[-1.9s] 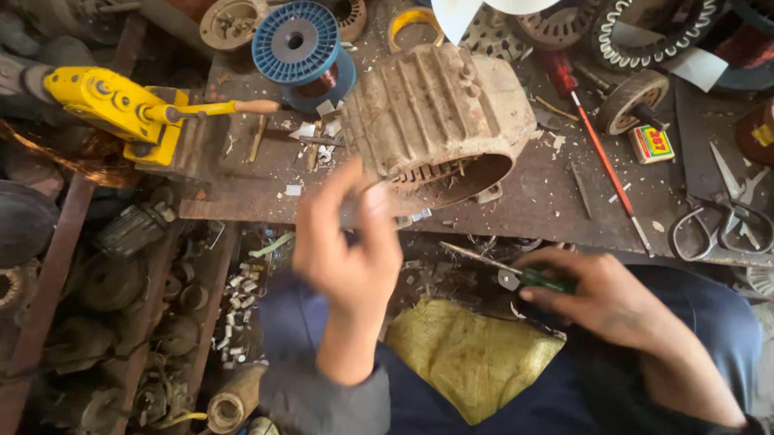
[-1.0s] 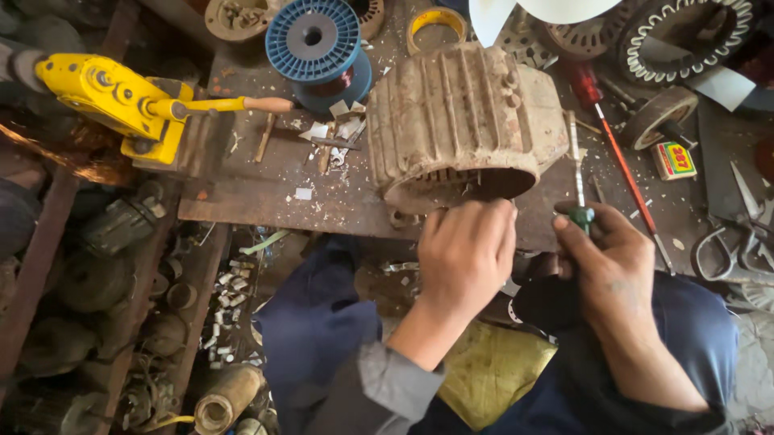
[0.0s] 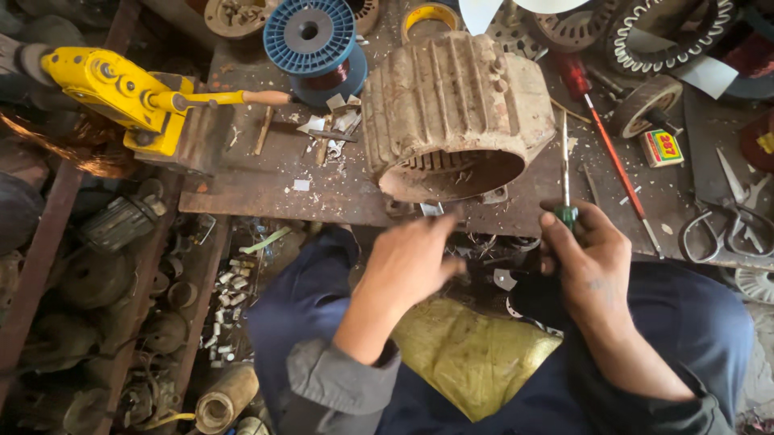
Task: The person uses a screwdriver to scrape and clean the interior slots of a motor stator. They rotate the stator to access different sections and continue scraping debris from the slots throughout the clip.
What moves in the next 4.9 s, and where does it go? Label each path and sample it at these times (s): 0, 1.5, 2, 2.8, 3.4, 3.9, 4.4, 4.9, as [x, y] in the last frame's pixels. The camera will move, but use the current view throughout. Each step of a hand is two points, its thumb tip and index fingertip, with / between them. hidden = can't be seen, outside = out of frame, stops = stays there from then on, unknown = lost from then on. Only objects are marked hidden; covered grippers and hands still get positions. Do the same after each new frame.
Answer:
ribbed metal motor stator: [457, 118] [496, 90] [491, 92] [486, 88] [485, 93] [476, 86] [474, 83] [475, 80]
green-handled screwdriver: [566, 199] [504, 215] [504, 229] [471, 231] [481, 253] [486, 213] [437, 216] [425, 222]
left hand: [461, 272]/[460, 216] [508, 54]/outside [503, 45]/outside [502, 50]/outside [497, 52]/outside [473, 34]/outside [467, 22]/outside [467, 24]/outside
right hand: [547, 221]/[546, 210] [496, 222]/[485, 200] [483, 222]/[477, 198] [461, 222]/[464, 209] [465, 221]/[454, 198] [480, 219]/[470, 198] [432, 230]/[413, 201] [408, 221]/[395, 199]

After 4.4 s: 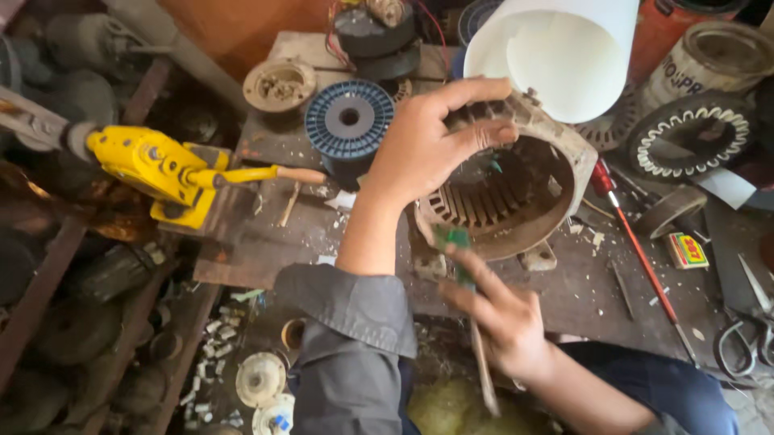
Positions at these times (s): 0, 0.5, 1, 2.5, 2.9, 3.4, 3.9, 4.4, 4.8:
ribbed metal motor stator: [508, 181] [508, 178] [509, 181] [504, 185] [503, 182] [517, 216] [498, 218] stops
green-handled screwdriver: [472, 314] [461, 322] [468, 312] [509, 306] [505, 326] [549, 347] [545, 306] [554, 309] [554, 314]
left hand: [515, 139]/[506, 90] [516, 142]/[506, 88] [516, 143]/[505, 88] [505, 146]/[493, 96] [504, 153]/[488, 102] [517, 268]/[501, 196] [538, 287]/[526, 274] [538, 271]/[520, 253] [539, 268]/[528, 251]
right hand: [465, 327]/[449, 299] [441, 317]/[431, 296] [446, 304]/[434, 279] [505, 310]/[490, 287] [506, 309]/[503, 288] [531, 362]/[550, 314] [535, 326]/[555, 291] [549, 328]/[558, 293] [551, 329]/[555, 289]

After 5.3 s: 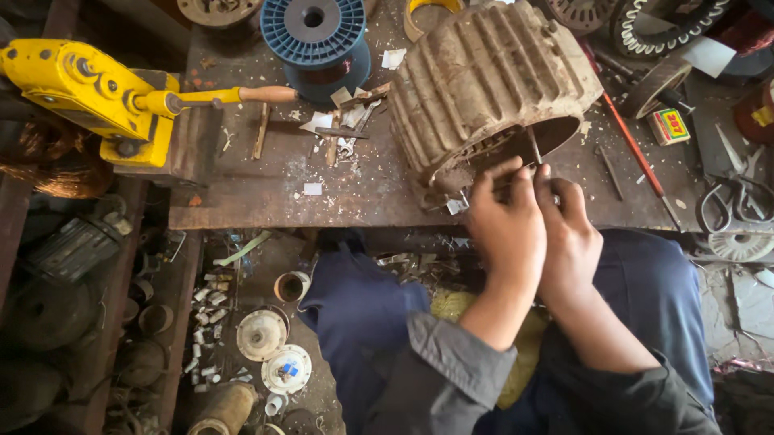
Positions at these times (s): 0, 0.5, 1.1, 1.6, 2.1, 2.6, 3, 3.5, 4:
ribbed metal motor stator: [493, 97] [525, 89] [529, 96] [532, 96] [522, 104] [510, 105] [508, 104] [504, 101] [490, 94]
green-handled screwdriver: [541, 175] [549, 199] [551, 199] [542, 194] [551, 198] [527, 200] [526, 200] [535, 199] [511, 213]
left hand: [525, 169]/[519, 158] [546, 7]/outside [552, 31]/[525, 12] [548, 44]/[523, 35] [541, 41]/[509, 11] [532, 40]/[494, 11] [527, 46]/[489, 8] [528, 40]/[497, 5] [461, 112]/[426, 65]
right hand: [539, 209]/[542, 168] [535, 222]/[552, 181] [536, 207]/[549, 158] [533, 198]/[551, 148] [532, 215]/[545, 167] [519, 223]/[533, 186] [515, 220]/[531, 184] [530, 216]/[546, 174] [504, 242]/[513, 194]

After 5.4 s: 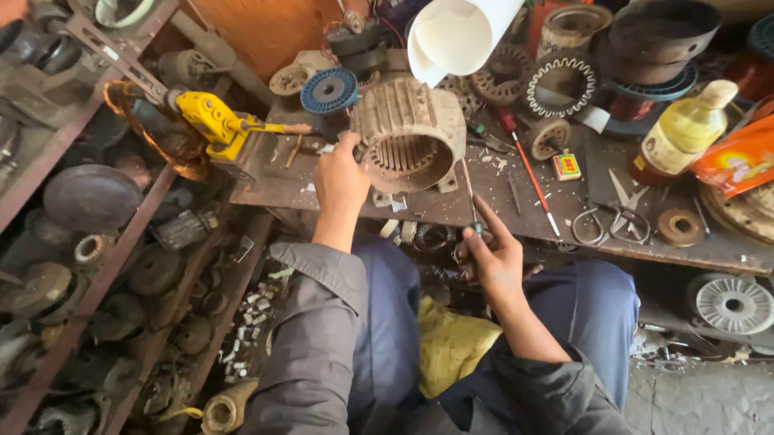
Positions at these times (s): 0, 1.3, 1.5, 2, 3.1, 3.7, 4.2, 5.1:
ribbed metal motor stator: [409, 135] [430, 138] [431, 138] [417, 173] [446, 200] [433, 181] [441, 175] [458, 174]
green-handled screwdriver: [474, 211] [446, 299] [481, 276] [495, 144] [557, 218] [541, 243] [497, 217] [583, 255]
left hand: [365, 163]/[359, 139] [419, 100]/[403, 102] [417, 99]/[404, 95] [415, 155]/[404, 133] [408, 229]/[392, 190] [410, 211]/[394, 178] [410, 198]/[396, 170] [419, 126]/[425, 124]
right hand: [466, 234]/[476, 200] [457, 315]/[449, 292] [484, 285]/[485, 265] [482, 151]/[486, 139] [531, 203]/[535, 205] [519, 237]/[522, 234] [477, 219]/[490, 208] [576, 286]/[608, 275]

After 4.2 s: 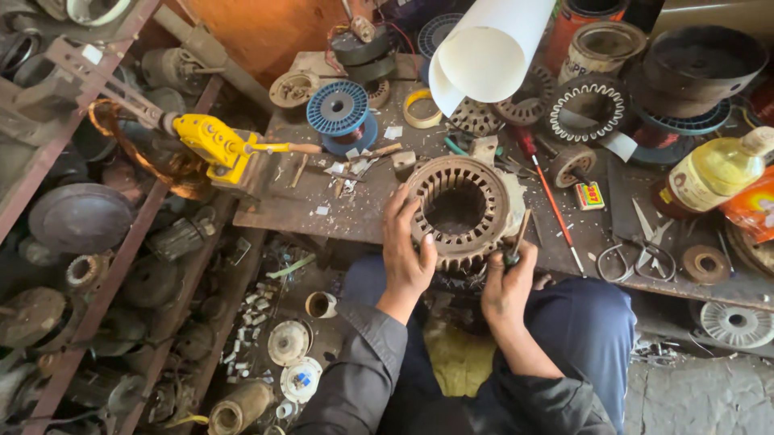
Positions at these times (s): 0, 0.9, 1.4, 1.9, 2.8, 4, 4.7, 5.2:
ribbed metal motor stator: [462, 208] [479, 205] [482, 208] stops
green-handled screwdriver: [516, 245] [612, 301] [644, 265] [583, 244] [542, 259] [504, 235] [517, 251] [501, 237]
left hand: [430, 233]/[414, 201] [436, 149]/[441, 146] [439, 155]/[441, 164] stops
right hand: [496, 248]/[509, 236] [606, 335]/[640, 326] [659, 274]/[627, 266] [656, 237]/[585, 248] [582, 248]/[536, 271] [556, 215]/[535, 246] [562, 272]/[568, 282] [553, 241]/[542, 265]

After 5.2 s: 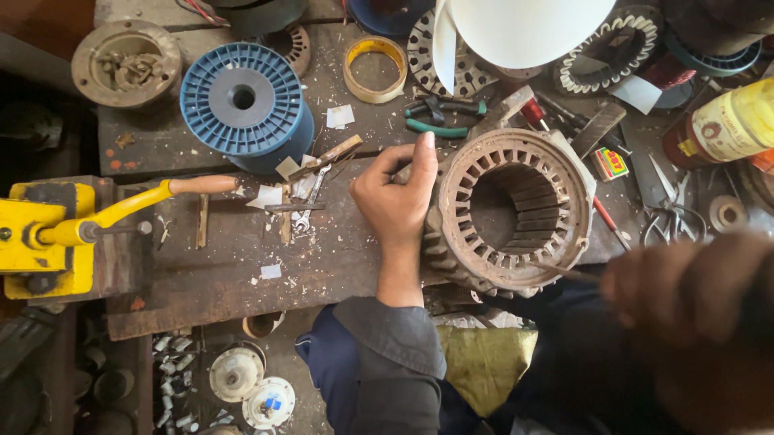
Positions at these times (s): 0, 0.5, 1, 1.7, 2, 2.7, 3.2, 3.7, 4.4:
green-handled screwdriver: [605, 283] [563, 348] [530, 341] [581, 271] [590, 285] [616, 311] [557, 255] [660, 294] [646, 300]
right hand: [748, 309]/[698, 327] [535, 397]/[534, 387] [498, 423]/[496, 406] [639, 273]/[609, 313] [679, 270]/[626, 313] [764, 386]/[735, 384] [581, 221]/[559, 267] [768, 324]/[755, 355] [752, 364]/[742, 388]

